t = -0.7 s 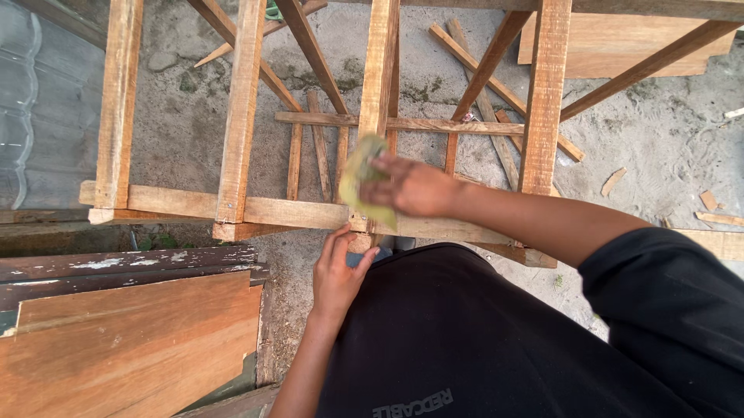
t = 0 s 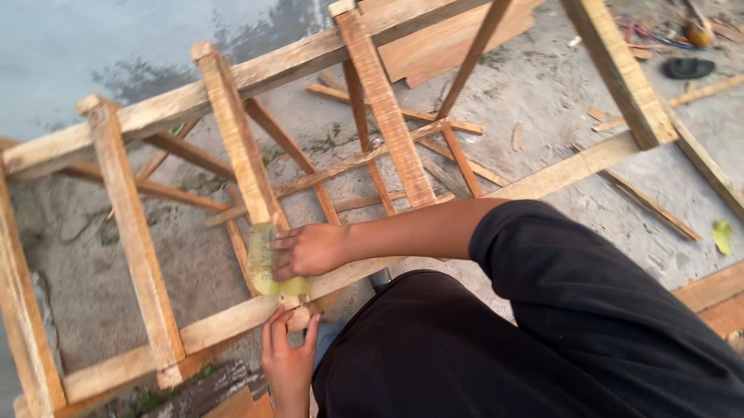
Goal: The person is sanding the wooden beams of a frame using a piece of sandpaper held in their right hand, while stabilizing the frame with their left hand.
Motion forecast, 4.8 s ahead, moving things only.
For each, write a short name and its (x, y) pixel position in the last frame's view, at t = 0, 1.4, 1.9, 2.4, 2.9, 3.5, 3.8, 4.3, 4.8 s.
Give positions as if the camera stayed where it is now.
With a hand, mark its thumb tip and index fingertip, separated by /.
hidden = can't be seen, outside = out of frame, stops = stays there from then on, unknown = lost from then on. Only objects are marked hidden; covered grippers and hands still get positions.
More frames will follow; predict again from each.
yellow-green sandpaper sheet: (272, 261) (260, 260) (250, 291) (239, 312) (228, 330) (226, 336) (228, 329) (230, 325) (221, 317)
left hand: (314, 316)/(289, 312) (239, 349)/(227, 320) (202, 359)/(194, 335) (197, 377)/(183, 341) (200, 382)/(191, 332) (203, 378)/(189, 339) (200, 378)/(189, 338) (202, 380)/(189, 339) (195, 379)/(180, 334)
right hand: (296, 263)/(274, 263) (277, 277)/(262, 260) (263, 319)/(242, 295) (248, 339)/(238, 319) (244, 341)/(223, 329) (242, 354)/(224, 330) (235, 350)/(211, 328) (238, 348)/(215, 328) (226, 346)/(196, 333)

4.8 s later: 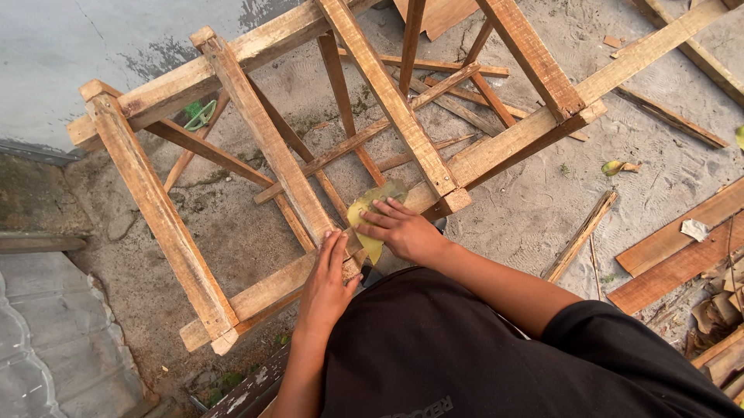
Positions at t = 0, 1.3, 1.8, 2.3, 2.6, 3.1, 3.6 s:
yellow-green sandpaper sheet: (372, 217) (316, 209) (283, 157) (279, 161) (327, 186) (316, 185) (308, 177)
left hand: (360, 277)/(344, 233) (353, 272)/(341, 256) stops
right hand: (380, 245)/(353, 234) (339, 226)/(310, 216) (302, 193)/(281, 182) (289, 180)/(269, 168) (322, 185)/(316, 181) (322, 196)/(314, 184) (319, 200)/(305, 179)

